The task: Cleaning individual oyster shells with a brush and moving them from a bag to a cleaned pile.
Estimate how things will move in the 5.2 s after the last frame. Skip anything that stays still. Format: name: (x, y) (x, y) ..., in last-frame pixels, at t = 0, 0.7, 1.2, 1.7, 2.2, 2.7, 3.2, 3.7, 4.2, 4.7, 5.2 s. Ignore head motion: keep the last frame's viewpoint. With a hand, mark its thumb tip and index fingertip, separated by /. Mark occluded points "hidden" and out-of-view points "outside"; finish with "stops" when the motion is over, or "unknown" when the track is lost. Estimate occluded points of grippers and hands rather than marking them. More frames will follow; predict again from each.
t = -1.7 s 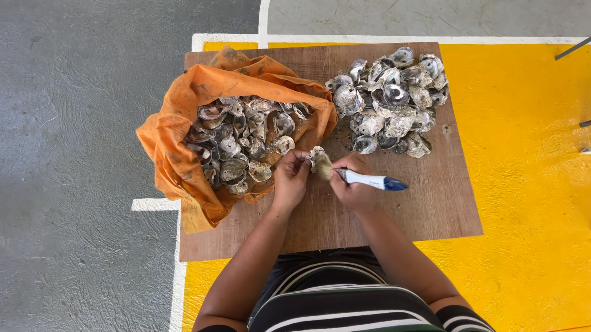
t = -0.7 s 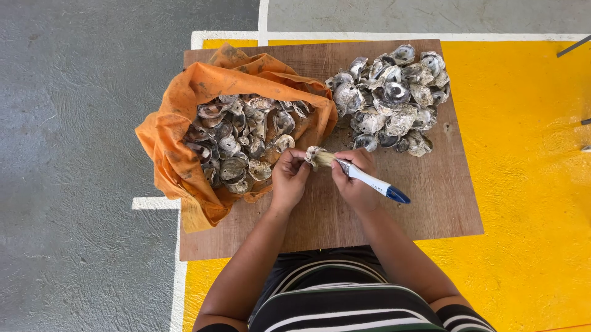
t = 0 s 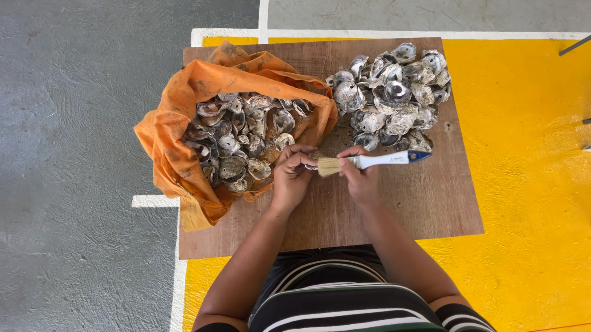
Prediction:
white and blue paintbrush: (373, 160) (374, 169) (368, 170) (389, 163) (410, 170) (413, 169) (404, 168) (404, 163) (370, 164) (376, 163) (374, 168)
pale rough oyster shell: (312, 163) (313, 160) (309, 162) (315, 167) (335, 137) (367, 119) (404, 99) stops
small dark gray oyster shell: hidden hidden hidden hidden hidden hidden hidden (304, 131) (315, 153) stops
left hand: (315, 169)/(317, 164) (306, 165)/(311, 158) (317, 171)/(312, 147) (313, 172)/(316, 146) (329, 141)/(340, 123) (396, 96)/(413, 92) (252, 108)/(261, 92) (300, 141)/(296, 116) (318, 166)/(317, 138) stops
right hand: (341, 160)/(339, 161) (342, 161)/(344, 158) (334, 160)/(337, 158) (354, 156)/(356, 156) (383, 149)/(388, 147) (383, 148)/(389, 146) (374, 149)/(379, 146) (375, 145)/(377, 142) (336, 158)/(339, 154) (342, 152)/(348, 148) (342, 154)/(346, 151)

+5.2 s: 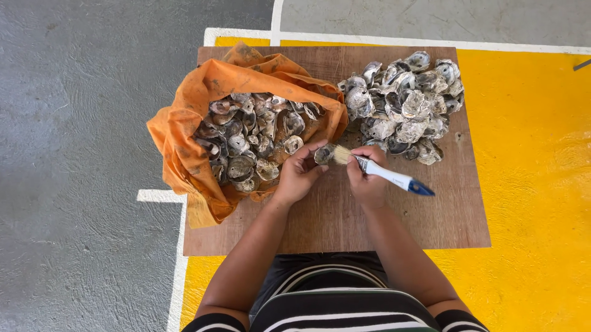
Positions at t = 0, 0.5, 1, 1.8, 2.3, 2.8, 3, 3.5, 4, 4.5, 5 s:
white and blue paintbrush: (382, 172) (378, 176) (370, 176) (384, 175) (378, 173) (370, 173) (387, 168) (383, 174) (377, 172) (379, 174) (374, 173)
left hand: (326, 168)/(326, 142) (326, 167)/(325, 140) (325, 169)/(326, 142) (324, 167)/(323, 138) (326, 168)/(326, 143) (325, 167)/(326, 142) (322, 164)/(321, 138) (322, 164)/(321, 138) (327, 167)/(327, 141) (322, 161)/(322, 137) (319, 158)/(319, 134)
right hand: (351, 157)/(355, 154) (345, 161)/(350, 157) (335, 166)/(338, 159) (349, 157)/(352, 157) (344, 160)/(346, 155) (334, 164)/(337, 160) (353, 155)/(357, 155) (350, 157)/(353, 155) (342, 160)/(344, 156) (343, 163)/(346, 159) (339, 164)/(342, 162)

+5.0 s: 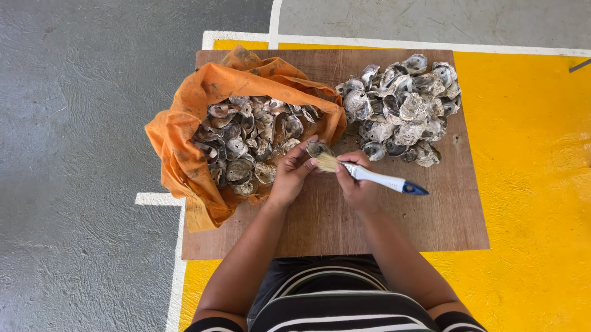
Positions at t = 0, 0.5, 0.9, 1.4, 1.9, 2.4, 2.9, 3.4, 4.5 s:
small dark gray oyster shell: (318, 150) (322, 157) (321, 156) (319, 157) (318, 158) (326, 162) (323, 161) (320, 159) (319, 155)
left hand: (316, 160)/(316, 136) (323, 169)/(324, 143) (322, 168)/(324, 144) (322, 169)/(319, 149) (320, 168)/(322, 146) (320, 168)/(324, 143) (322, 172)/(325, 150) (320, 171)/(321, 151) (319, 166)/(318, 142)
right hand: (336, 166)/(339, 164) (335, 164)/(337, 157) (334, 163)/(337, 158) (338, 158)/(341, 154) (329, 162)/(335, 157) (339, 166)/(342, 161) (335, 165)/(339, 163) (345, 156)/(350, 156) (341, 168)/(346, 166)

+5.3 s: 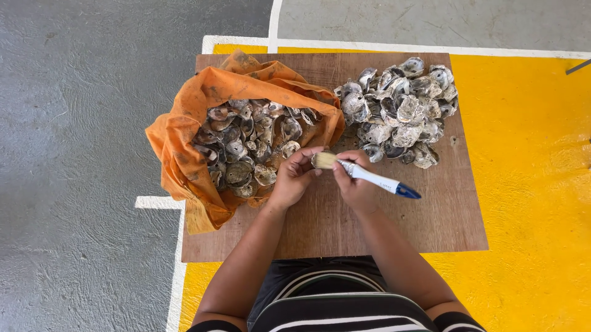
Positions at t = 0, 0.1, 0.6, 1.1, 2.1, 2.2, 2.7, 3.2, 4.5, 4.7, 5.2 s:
white and blue paintbrush: (367, 175) (376, 172) (373, 175) (381, 179) (384, 171) (382, 175) (381, 178) (367, 185) (373, 182) (373, 176) (377, 180)
right hand: (334, 164)/(338, 160) (345, 158)/(350, 155) (342, 160)/(348, 156) (351, 161)/(358, 157) (354, 157)/(359, 155) (350, 161)/(356, 157) (347, 161)/(351, 160) (332, 174)/(337, 170) (338, 168)/(342, 164) (341, 161)/(345, 158) (346, 162)/(351, 160)

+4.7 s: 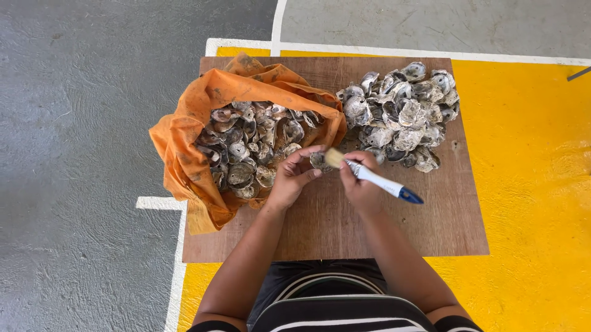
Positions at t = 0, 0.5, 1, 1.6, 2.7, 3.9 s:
white and blue paintbrush: (372, 177) (377, 181) (366, 184) (367, 189) (360, 183) (367, 185)
left hand: (320, 172)/(320, 149) (315, 163)/(318, 156) (317, 170)/(320, 157) (317, 170)/(318, 157) (308, 159)/(315, 153) (321, 169)/(320, 155)
right hand: (341, 162)/(345, 159) (346, 162)/(351, 161) (339, 163)/(347, 161) (337, 170)/(344, 166) (327, 170)/(333, 166) (333, 172)/(339, 165)

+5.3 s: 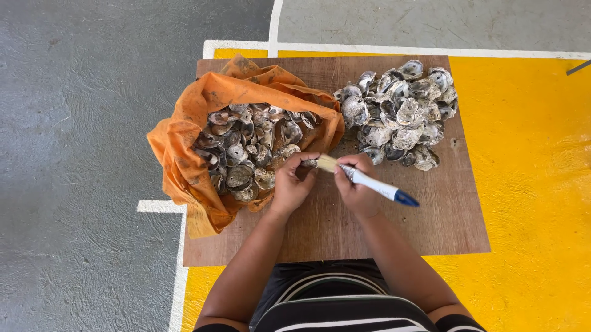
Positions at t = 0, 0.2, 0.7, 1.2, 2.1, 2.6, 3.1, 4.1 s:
white and blue paintbrush: (367, 181) (381, 180) (383, 182) (377, 184) (380, 182) (368, 192) (358, 194) (376, 175)
right hand: (335, 166)/(340, 164) (348, 163)/(352, 162) (348, 165)/(353, 165) (342, 167)/(346, 166) (345, 166)/(350, 163) (330, 181)/(335, 180) (322, 187)/(328, 184) (343, 164)/(348, 165)

